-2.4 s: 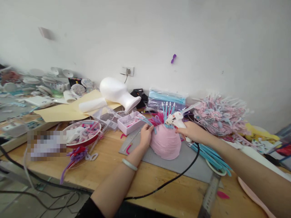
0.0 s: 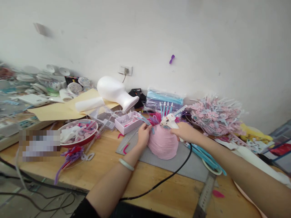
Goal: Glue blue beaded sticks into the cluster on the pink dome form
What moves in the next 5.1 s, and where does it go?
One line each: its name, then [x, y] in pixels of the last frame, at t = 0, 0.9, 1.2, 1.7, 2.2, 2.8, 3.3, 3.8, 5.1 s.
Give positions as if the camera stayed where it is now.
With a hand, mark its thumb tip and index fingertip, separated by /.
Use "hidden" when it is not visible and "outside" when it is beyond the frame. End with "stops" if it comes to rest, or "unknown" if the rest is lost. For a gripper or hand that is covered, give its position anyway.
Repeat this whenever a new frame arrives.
white hot glue gun: [170, 121] [174, 123] [177, 123] [180, 128] [199, 130] [198, 161] [199, 162] [197, 172] [197, 172]
blue beaded stick pair: [145, 121] [144, 120] [144, 120] [144, 119] [143, 120] [150, 113] [155, 113] stops
left hand: [152, 126]/[151, 128] [152, 126]/[151, 128] [152, 126]/[151, 128] [151, 126]/[150, 129] [150, 125]/[149, 128] [156, 119]/[156, 123] [159, 121]/[158, 124] [161, 121]/[159, 125] [161, 122]/[160, 126]
right hand: [172, 132]/[175, 137] [177, 135]/[179, 140] [174, 134]/[180, 141] [176, 137]/[183, 146] [193, 138]/[192, 146] [191, 163]/[195, 175] [191, 162]/[198, 180] [175, 156]/[177, 166] [166, 143]/[161, 142]

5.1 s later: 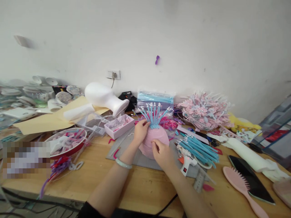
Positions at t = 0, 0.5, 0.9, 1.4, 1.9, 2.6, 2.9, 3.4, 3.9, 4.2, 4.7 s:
left hand: [150, 123]/[148, 127] [150, 123]/[148, 127] [149, 123]/[148, 127] [149, 122]/[149, 124] [149, 119]/[150, 121] [149, 119]/[149, 124] stops
right hand: [155, 143]/[150, 143] [158, 127]/[152, 126] [155, 124]/[150, 126] stops

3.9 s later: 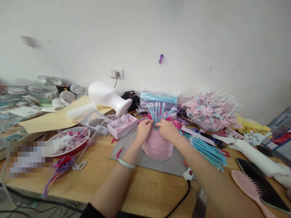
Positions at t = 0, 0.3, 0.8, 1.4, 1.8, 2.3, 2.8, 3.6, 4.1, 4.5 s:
blue beaded stick pair: hidden hidden hidden hidden hidden hidden [208, 132] [180, 135] [170, 149] [173, 159]
left hand: [153, 121]/[154, 124] [152, 121]/[154, 125] [151, 120]/[153, 124] [151, 129]/[154, 127] [153, 129]/[155, 128] [151, 129]/[154, 129] [152, 129]/[155, 126] [166, 140]/[173, 141] [173, 138]/[169, 145] [182, 149]/[174, 155]
right hand: [161, 126]/[154, 128] [160, 126]/[154, 128] [161, 126]/[154, 128] [161, 126]/[155, 127] [164, 124]/[158, 123] [209, 150]/[206, 150] [212, 135]/[212, 139] [180, 145]/[177, 146] [172, 148]/[169, 152] [187, 140]/[184, 142]

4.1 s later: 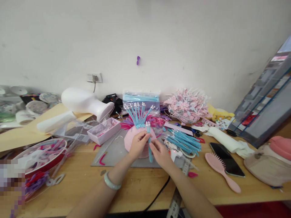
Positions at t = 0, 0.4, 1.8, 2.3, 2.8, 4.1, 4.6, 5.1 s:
blue beaded stick pair: [150, 144] [152, 153] [134, 133] [134, 129] [140, 125] [138, 135] [140, 143] [138, 136]
left hand: [151, 134]/[149, 141] [158, 142]/[154, 149] [131, 123]/[133, 126] [133, 123]/[135, 126] [144, 129]/[145, 132] [148, 135]/[150, 135] [149, 136]/[150, 138] [148, 133]/[149, 135]
right hand: [151, 143]/[150, 147] [164, 133]/[162, 135] unknown

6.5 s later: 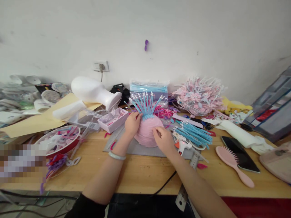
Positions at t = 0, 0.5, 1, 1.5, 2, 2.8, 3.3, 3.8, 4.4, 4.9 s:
white hot glue gun: [182, 144] [182, 144] [182, 144] [182, 144] [182, 144] [182, 144] [182, 144] [182, 144] [180, 143] [179, 127]
blue beaded stick pair: [136, 107] [136, 107] [137, 107] [136, 107] [136, 107] [139, 107] [139, 107] [138, 107] [130, 109] [122, 113]
left hand: [141, 114]/[141, 118] [142, 114]/[142, 118] [142, 116]/[142, 117] [142, 116]/[142, 119] [142, 116]/[142, 119] [142, 116]/[142, 119] [142, 116]/[143, 118] [142, 116]/[143, 119] [138, 116]/[139, 120] [130, 116]/[130, 122]
right hand: [155, 130]/[152, 134] [154, 131]/[151, 135] [154, 131]/[151, 136] [154, 131]/[151, 136] [153, 132]/[151, 137] [152, 131]/[149, 132] [147, 125]/[144, 122] [147, 123]/[146, 123] [177, 139]/[184, 155] [177, 134]/[179, 143]

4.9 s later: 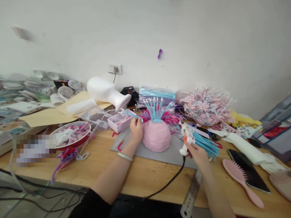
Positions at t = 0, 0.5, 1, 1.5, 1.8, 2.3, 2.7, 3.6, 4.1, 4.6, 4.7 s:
white hot glue gun: [187, 134] [172, 111] [162, 117] [161, 118] [161, 118] [165, 120] [164, 121] [165, 122] [164, 126] [169, 126] [171, 125]
blue beaded stick pair: [132, 115] [125, 114] [128, 114] stops
right hand: [184, 141]/[186, 151] [166, 119]/[168, 125] [160, 124]/[164, 130] [160, 124]/[163, 130] [160, 125]/[164, 132] [163, 127]/[167, 134] [162, 128]/[165, 135] [162, 129]/[166, 136] [162, 132]/[165, 133] [165, 131]/[168, 138] [167, 129]/[167, 135]

